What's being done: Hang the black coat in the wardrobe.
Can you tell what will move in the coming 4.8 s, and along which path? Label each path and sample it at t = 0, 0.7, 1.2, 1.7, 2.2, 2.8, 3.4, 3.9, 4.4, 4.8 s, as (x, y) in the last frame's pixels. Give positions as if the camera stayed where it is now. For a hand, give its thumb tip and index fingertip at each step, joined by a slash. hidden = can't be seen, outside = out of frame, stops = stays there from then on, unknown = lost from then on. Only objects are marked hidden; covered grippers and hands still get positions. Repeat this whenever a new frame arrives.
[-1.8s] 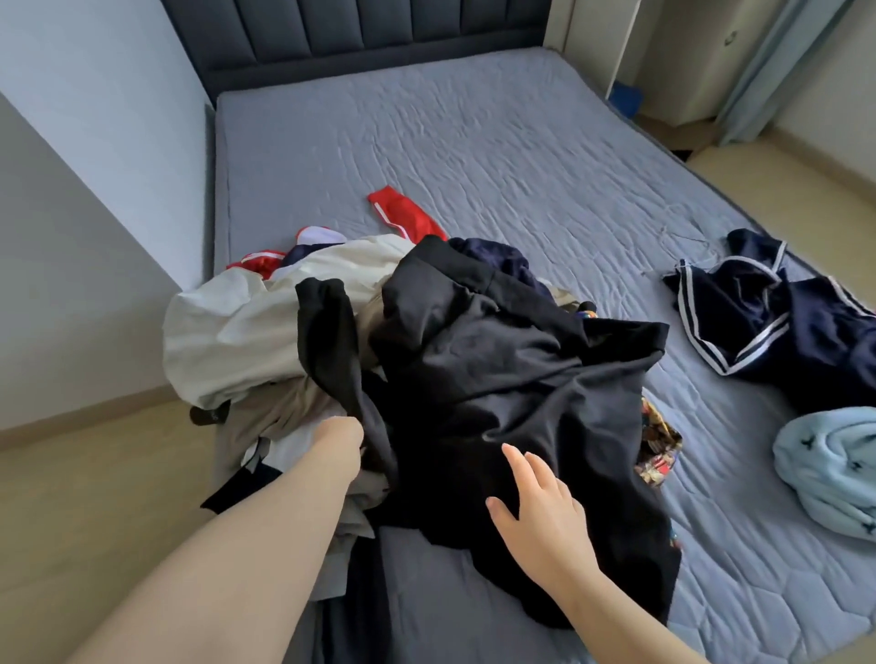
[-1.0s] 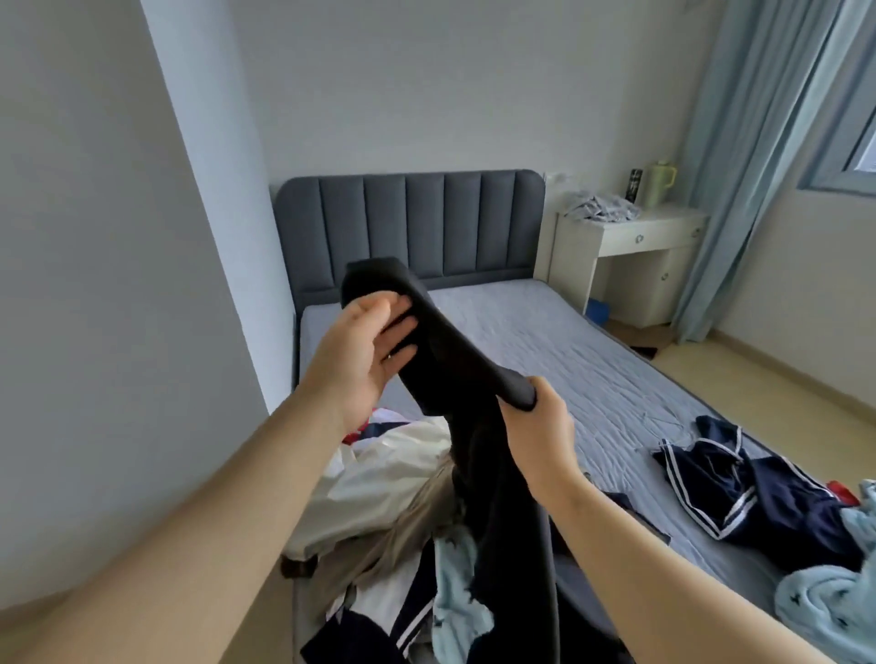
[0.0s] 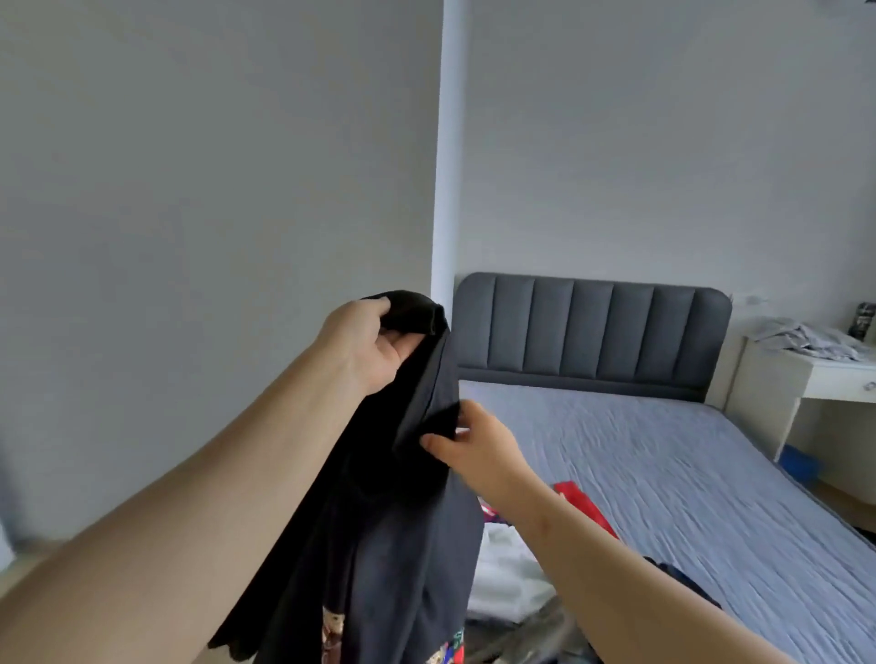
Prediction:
black coat with bear-print sleeve: (383, 507) (20, 552) outside outside outside outside outside outside outside outside
left hand: (390, 305)/(398, 302) outside outside outside outside unknown
right hand: (421, 432)/(434, 415) (81, 305)/(49, 324) outside outside outside outside outside outside outside outside

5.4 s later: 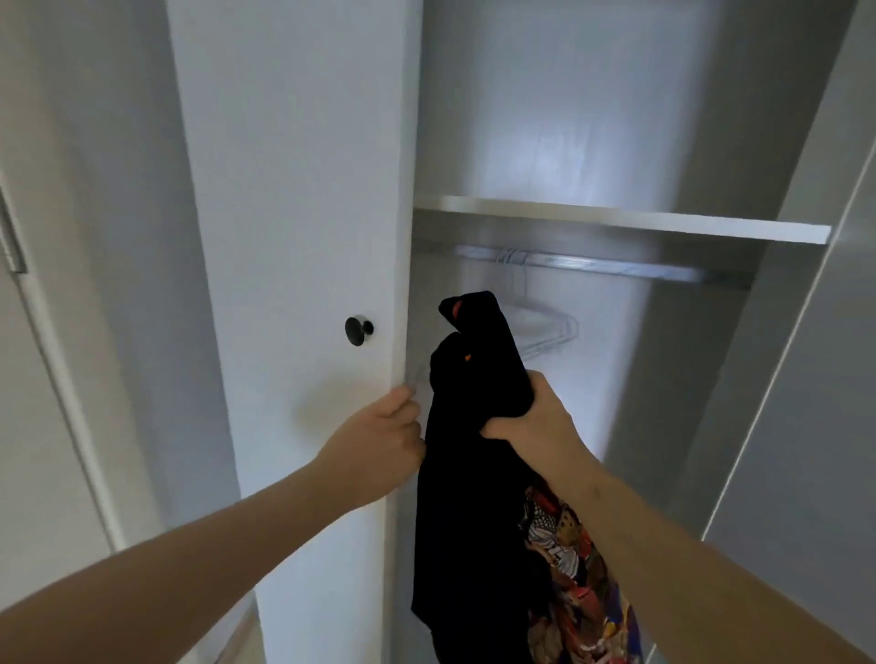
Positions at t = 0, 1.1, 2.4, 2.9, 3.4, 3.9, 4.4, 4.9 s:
black coat with bear-print sleeve: (486, 507) (82, 618) (260, 417) (264, 418) (287, 429) (318, 421) (281, 390) (250, 382)
white wardrobe door with black knob: (308, 294) (40, 285) stops
peach wire hanger: hidden (335, 307) (335, 307) (321, 302) (384, 301) (405, 290) (389, 308) (389, 308)
bunch of pale wire hangers: hidden (412, 319) (412, 319) (412, 319) (412, 319) (431, 317) (417, 318) (417, 318)
left hand: (371, 451)/(365, 475) (47, 378)/(58, 355) (232, 344)/(247, 335) (229, 344)/(244, 334) (273, 334)/(285, 327) (279, 326)/(293, 320) (247, 305)/(260, 297) (209, 306)/(227, 293)
right hand: (480, 424)/(500, 373) (114, 515)/(131, 447) (275, 327)/(284, 336) (303, 329)/(296, 336) (377, 333)/(379, 342) (386, 324)/(398, 310) (280, 324)/(281, 332) (283, 307)/(287, 313)

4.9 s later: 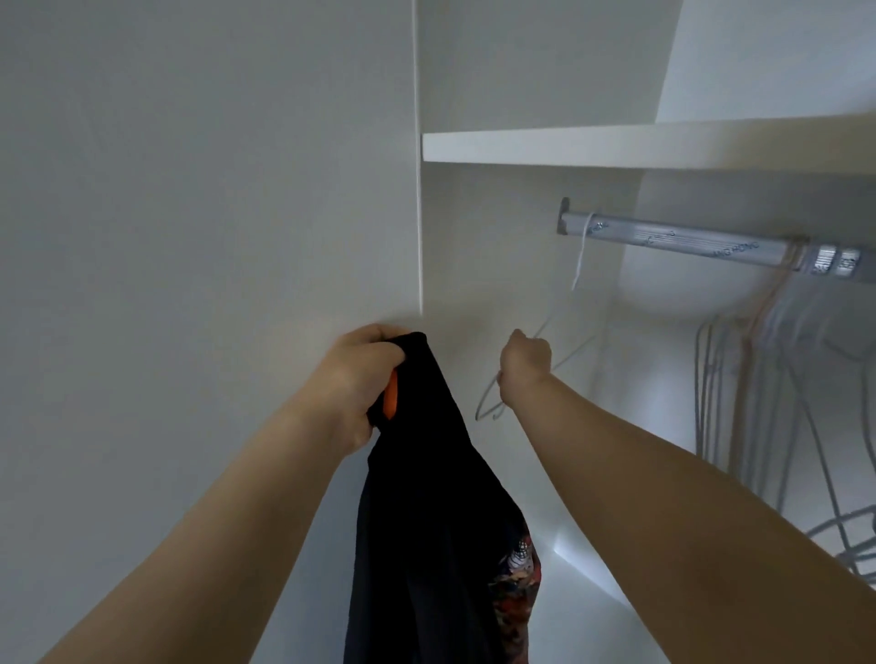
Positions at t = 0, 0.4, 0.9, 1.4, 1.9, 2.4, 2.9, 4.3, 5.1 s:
black coat with bear-print sleeve: (431, 520) (394, 594) outside outside outside outside hidden hidden outside
white wire hanger: (554, 329) (541, 385) outside hidden hidden hidden hidden hidden outside
left hand: (398, 360)/(423, 345) (385, 367)/(403, 357) (371, 531)/(417, 528) (367, 612)/outside (393, 580)/(473, 569) outside unknown
right hand: (511, 339)/(515, 345) (505, 419)/(505, 448) outside unknown

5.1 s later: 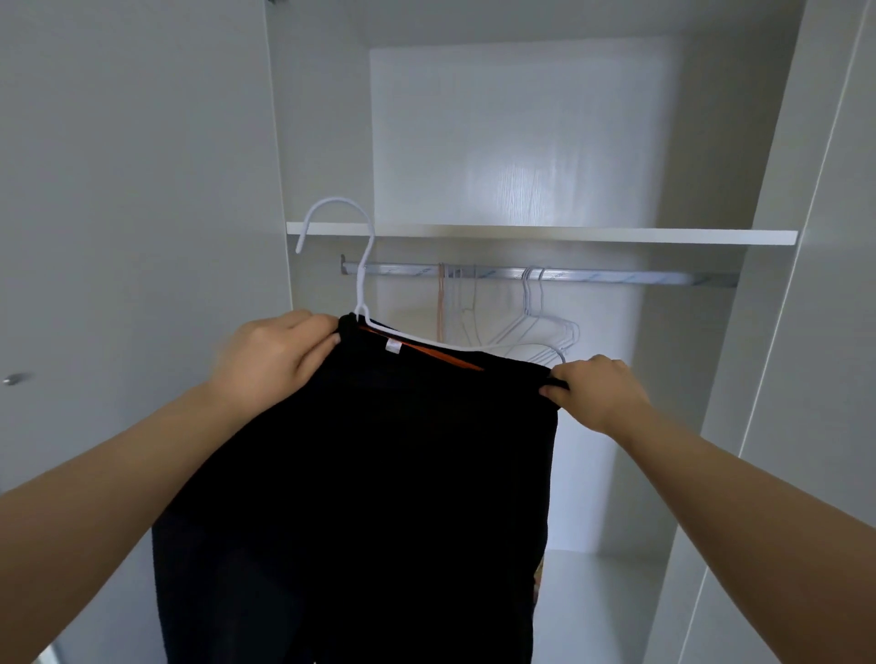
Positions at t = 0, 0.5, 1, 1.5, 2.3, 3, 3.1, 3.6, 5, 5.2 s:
black coat with bear-print sleeve: (363, 500) (369, 514) (422, 502) (451, 512) (420, 503) (415, 511) (425, 519) (451, 519) (369, 432) (374, 413)
white wire hanger: (372, 329) (398, 356) (449, 321) (508, 331) (486, 311) (456, 329) (457, 338) (483, 330) (367, 291) (368, 282)
left hand: (337, 323)/(332, 327) (364, 358)/(353, 366) (412, 321)/(426, 319) (384, 345)/(388, 350) (438, 303)/(439, 299) (403, 326)/(404, 321) (401, 349)/(399, 337) (371, 337)/(359, 344) (348, 324)/(358, 322) (341, 323)/(352, 315)
right hand: (539, 374)/(555, 382) (510, 371)/(526, 371) (527, 352)/(558, 304) (526, 341)/(556, 367) (532, 386)/(548, 397) (506, 356)/(537, 396) (512, 358)/(556, 400) (566, 349)/(584, 396) (378, 323)/(377, 324) (380, 311)/(377, 311)

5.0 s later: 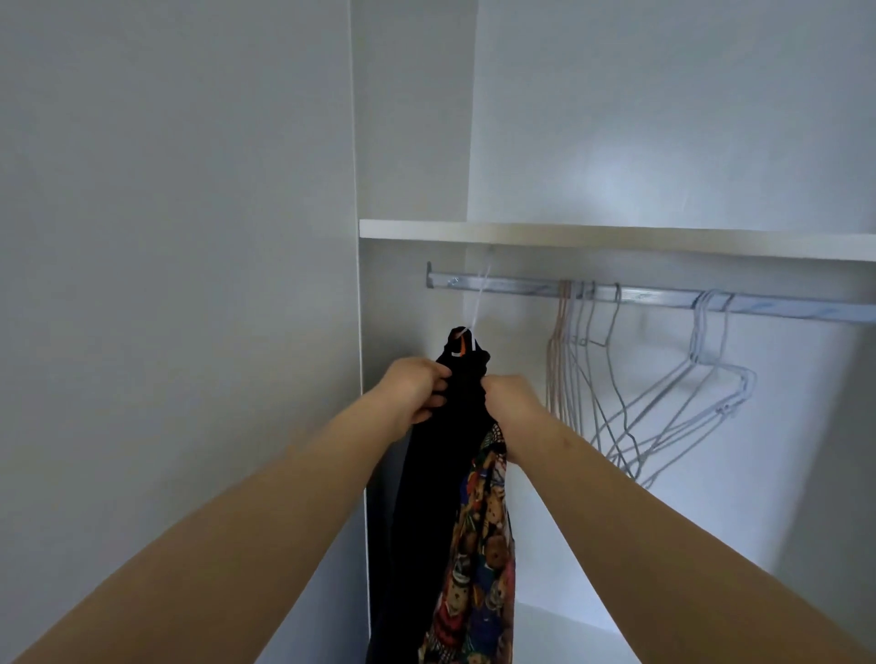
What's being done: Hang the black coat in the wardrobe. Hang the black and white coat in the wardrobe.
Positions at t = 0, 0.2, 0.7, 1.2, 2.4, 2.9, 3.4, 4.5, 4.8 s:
black coat with bear-print sleeve: (452, 507) (458, 473) (468, 468) (440, 483) (430, 465) (430, 465) (430, 465) hidden hidden
white wire hanger: (472, 326) (469, 308) (454, 321) (448, 329) (438, 348) (438, 348) hidden hidden hidden
left hand: (438, 372)/(454, 371) (427, 363)/(443, 354) (425, 355)/(439, 344) (413, 374)/(423, 365) (513, 646)/(536, 652) unknown
right hand: (484, 375)/(485, 381) (482, 349)/(481, 352) (457, 365)/(448, 365) (439, 383)/(428, 377) outside/(557, 660) unknown

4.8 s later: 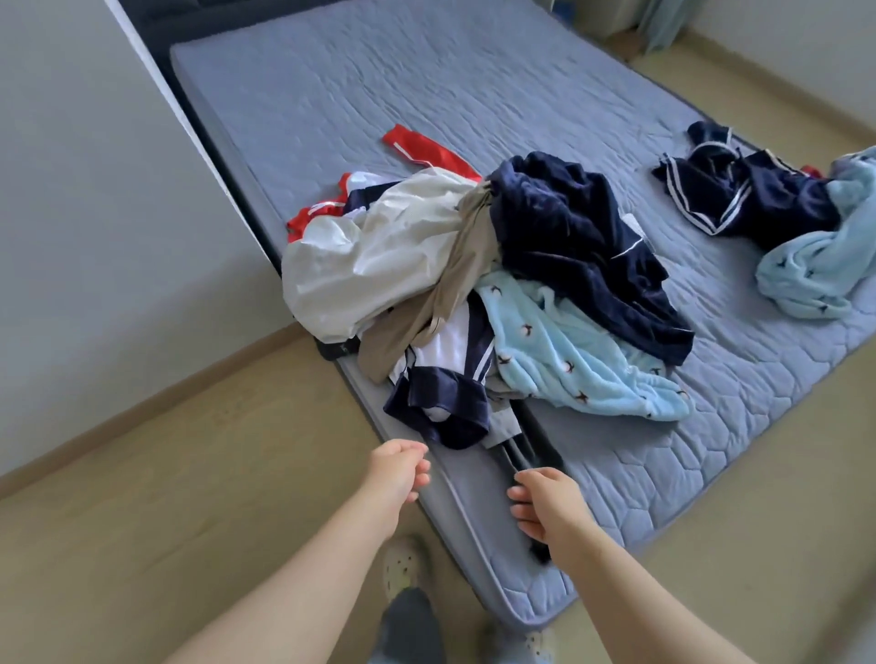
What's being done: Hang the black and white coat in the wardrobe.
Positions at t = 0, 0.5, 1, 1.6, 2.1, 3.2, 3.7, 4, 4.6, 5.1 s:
black and white zip jacket: (441, 376) (441, 376) (441, 376) (476, 320) (569, 319) (705, 247) (718, 301) (654, 347) (389, 489) outside
left hand: (417, 449)/(428, 449) (451, 408)/(454, 410) (453, 374)/(433, 397) (500, 318)/(505, 319) (653, 197)/(678, 202) outside (842, 111)/(784, 100) (653, 141)/(637, 165) unknown
right hand: (520, 482)/(514, 482) (512, 454)/(507, 450) (516, 448)/(510, 445) (494, 392)/(507, 378) (614, 307)/(611, 322) outside outside (776, 151)/(800, 126) (428, 363)/(416, 363) unknown

